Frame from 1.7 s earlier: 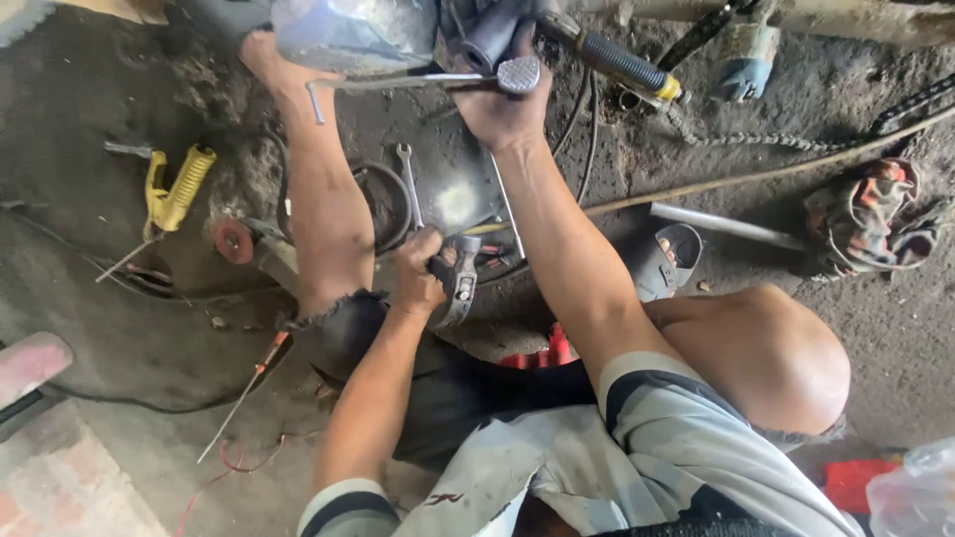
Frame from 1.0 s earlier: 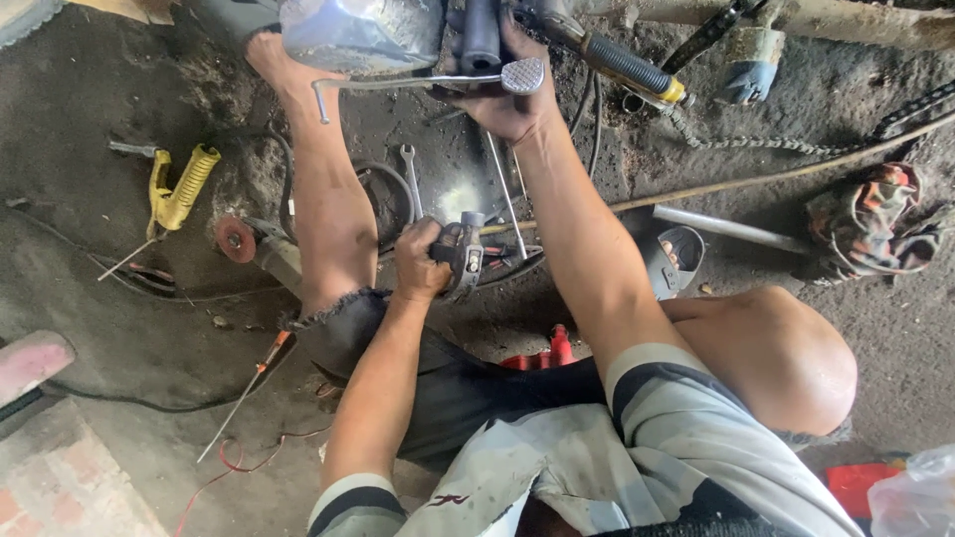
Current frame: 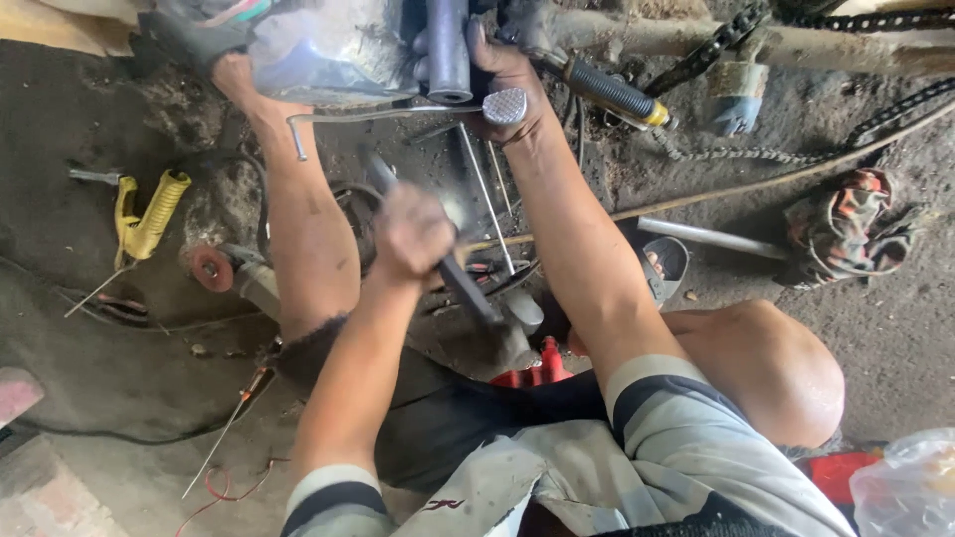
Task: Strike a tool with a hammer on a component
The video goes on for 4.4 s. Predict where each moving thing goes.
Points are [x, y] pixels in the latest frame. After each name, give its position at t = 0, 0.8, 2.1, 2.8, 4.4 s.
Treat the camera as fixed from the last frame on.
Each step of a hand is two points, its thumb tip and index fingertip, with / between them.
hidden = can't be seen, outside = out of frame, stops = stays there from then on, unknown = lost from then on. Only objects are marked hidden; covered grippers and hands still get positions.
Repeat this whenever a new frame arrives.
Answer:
claw hammer with black handle: [463, 280] [440, 308] [436, 263] [435, 259] [454, 182]
cylindrical steel impact driver: [448, 49] [463, 55] [489, 50] [506, 47] [460, 44]
left hand: [453, 198]/[437, 218] [446, 282]/[431, 299] [452, 259]/[438, 269] [461, 264]/[441, 262] [432, 174]/[417, 181]
right hand: [479, 30]/[419, 34] [495, 35]/[451, 36] [532, 50]/[475, 21] [541, 46]/[497, 24] [484, 45]/[425, 38]

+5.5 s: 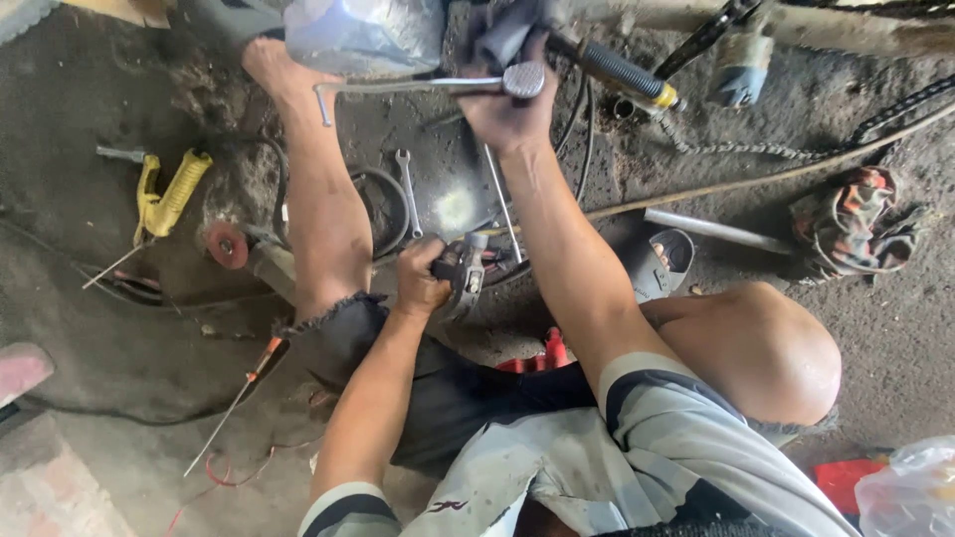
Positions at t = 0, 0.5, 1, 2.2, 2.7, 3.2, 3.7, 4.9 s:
claw hammer with black handle: [455, 273] [459, 264] [449, 157] [452, 275] [459, 270] [452, 137] [455, 274] [463, 259]
cylindrical steel impact driver: [507, 31] [476, 29] [477, 28] [500, 39] [478, 37] [472, 19] [477, 51] [496, 36]
left hand: [454, 264]/[438, 266] [469, 239]/[449, 248] [433, 146]/[423, 154] [462, 267]/[440, 263] [468, 263]/[439, 259] [440, 144]/[427, 154] [453, 225]/[447, 244] [459, 250]/[446, 254]
right hand: [543, 30]/[502, 45] [503, 23]/[448, 7] [500, 25]/[452, 19] [538, 31]/[490, 22] [503, 21]/[447, 24] [500, 27]/[450, 10] [500, 43]/[463, 42] [529, 20]/[486, 8]

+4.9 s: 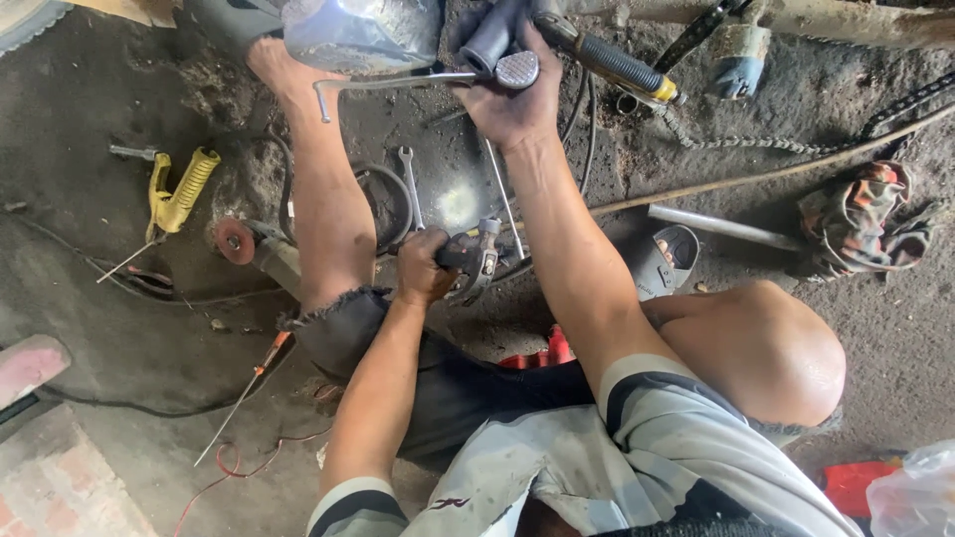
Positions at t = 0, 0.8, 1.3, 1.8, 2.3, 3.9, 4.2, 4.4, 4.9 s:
claw hammer with black handle: [464, 258] [461, 254] [464, 251] [482, 244] [460, 144] [467, 238] [461, 144] [437, 143] [449, 290]
cylindrical steel impact driver: [492, 36] [488, 37] [469, 42] [469, 34] [480, 23] [467, 33] [471, 28] [459, 34] [499, 42]
left hand: [460, 249]/[448, 253] [463, 238]/[447, 251] [457, 248]/[449, 248] [486, 213]/[454, 223] [444, 153]/[438, 148] [470, 236]/[449, 233] [442, 144]/[432, 154] [434, 125]/[434, 146] [460, 266]/[448, 278]
right hand: [525, 20]/[482, 9] [511, 13]/[468, 24] [490, 30]/[439, 25] [499, 18]/[444, 16] [500, 9]/[447, 14] [492, 9]/[447, 8] [496, 13]/[445, 21] [492, 11]/[440, 24] [536, 31]/[497, 26]

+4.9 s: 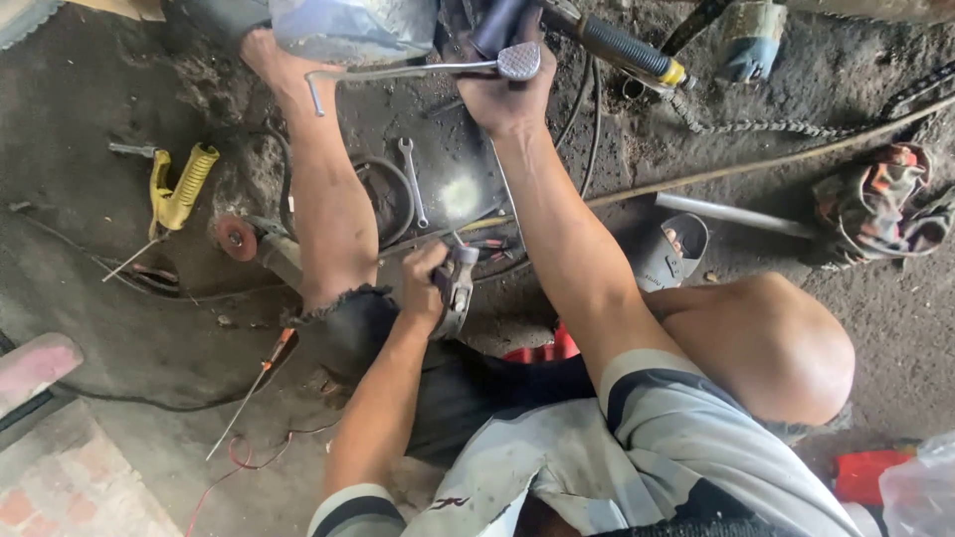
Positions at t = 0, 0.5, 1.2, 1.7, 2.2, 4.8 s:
claw hammer with black handle: [451, 283] [446, 261] [463, 262] [439, 252] [440, 206] [456, 151]
cylindrical steel impact driver: [497, 25] [504, 23] [459, 25] [464, 18] [457, 23] [467, 19]
left hand: [462, 259]/[450, 271] [456, 241]/[448, 258] [477, 250]/[455, 247] [454, 163]/[438, 183] [450, 171]/[444, 197] [432, 124]/[420, 132]
right hand: [536, 13]/[495, 9] [539, 14]/[493, 20] [478, 6]/[439, 6] outside/[443, 0] [489, 63]/[479, 19] [491, 6]/[449, 11]

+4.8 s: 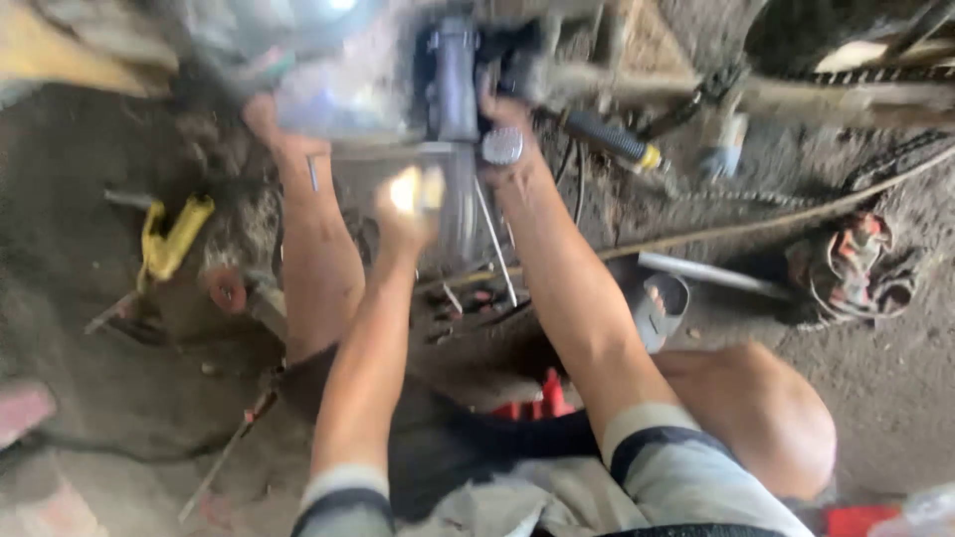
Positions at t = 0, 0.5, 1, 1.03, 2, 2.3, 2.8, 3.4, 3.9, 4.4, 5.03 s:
claw hammer with black handle: [445, 194] [457, 373] [451, 333] [451, 334] [442, 307] [446, 305] [454, 186] [427, 355] [419, 316] [429, 314] [453, 240]
cylindrical steel impact driver: [455, 85] [476, 94] [481, 89] [480, 89] [453, 93] [449, 94] [457, 78] [481, 86] [488, 86] [453, 87] [453, 87]
left hand: [421, 169]/[410, 176] [472, 321]/[459, 342] [455, 311]/[449, 316] [457, 310]/[453, 311] [463, 297]/[446, 305] [464, 296]/[451, 300] [435, 185]/[430, 199] [445, 303]/[440, 316] [424, 303]/[427, 311] [441, 301]/[441, 299] [439, 200]/[419, 214]
right hand: [477, 75]/[438, 76] [506, 99]/[467, 94] [516, 87]/[465, 74] [515, 83]/[470, 73] [479, 93]/[446, 88] [470, 79]/[427, 74] [486, 74]/[438, 71] [511, 85]/[465, 81] [526, 86]/[476, 70] [474, 83]/[426, 71] [476, 80]/[430, 84]

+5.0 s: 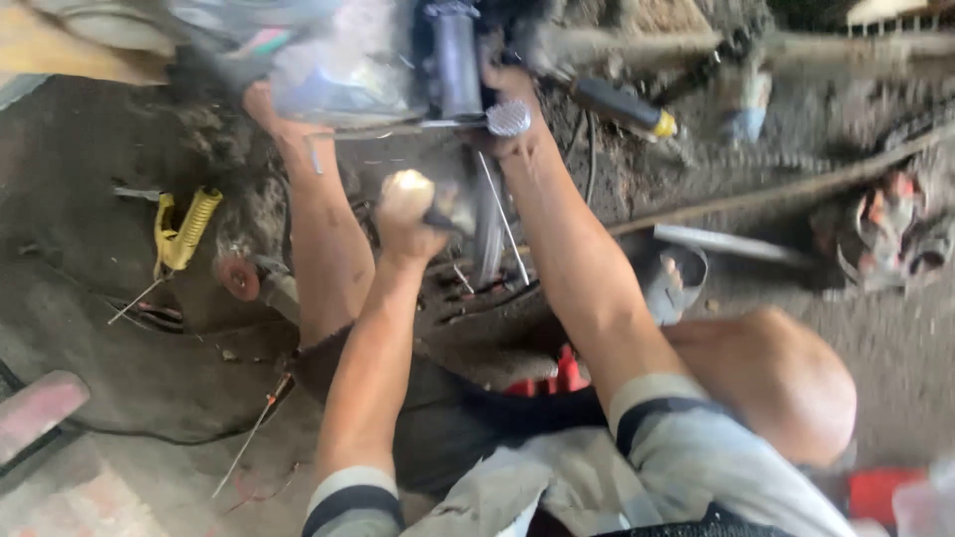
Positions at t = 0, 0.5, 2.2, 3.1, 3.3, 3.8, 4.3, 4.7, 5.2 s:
claw hammer with black handle: [460, 224] [454, 337] [453, 179] [451, 158] [441, 159] [461, 317] [454, 296] [445, 291] [447, 161]
cylindrical steel impact driver: [455, 63] [480, 67] [458, 56] [456, 46] [452, 54] [491, 54] [480, 56] [453, 53] [462, 49]
left hand: [444, 183]/[424, 198] [465, 287]/[451, 306] [434, 183]/[428, 180] [439, 157]/[426, 153] [431, 154]/[411, 188] [471, 296]/[469, 297] [467, 282]/[458, 292] [459, 280]/[462, 282] [429, 154]/[429, 175]
right hand: [479, 54]/[431, 60] [511, 56]/[468, 45] [483, 59]/[433, 39] [479, 49]/[442, 55] [477, 55]/[438, 47] [527, 51]/[494, 26] [515, 59]/[467, 73] [476, 49]/[424, 47] [492, 47]/[435, 47]

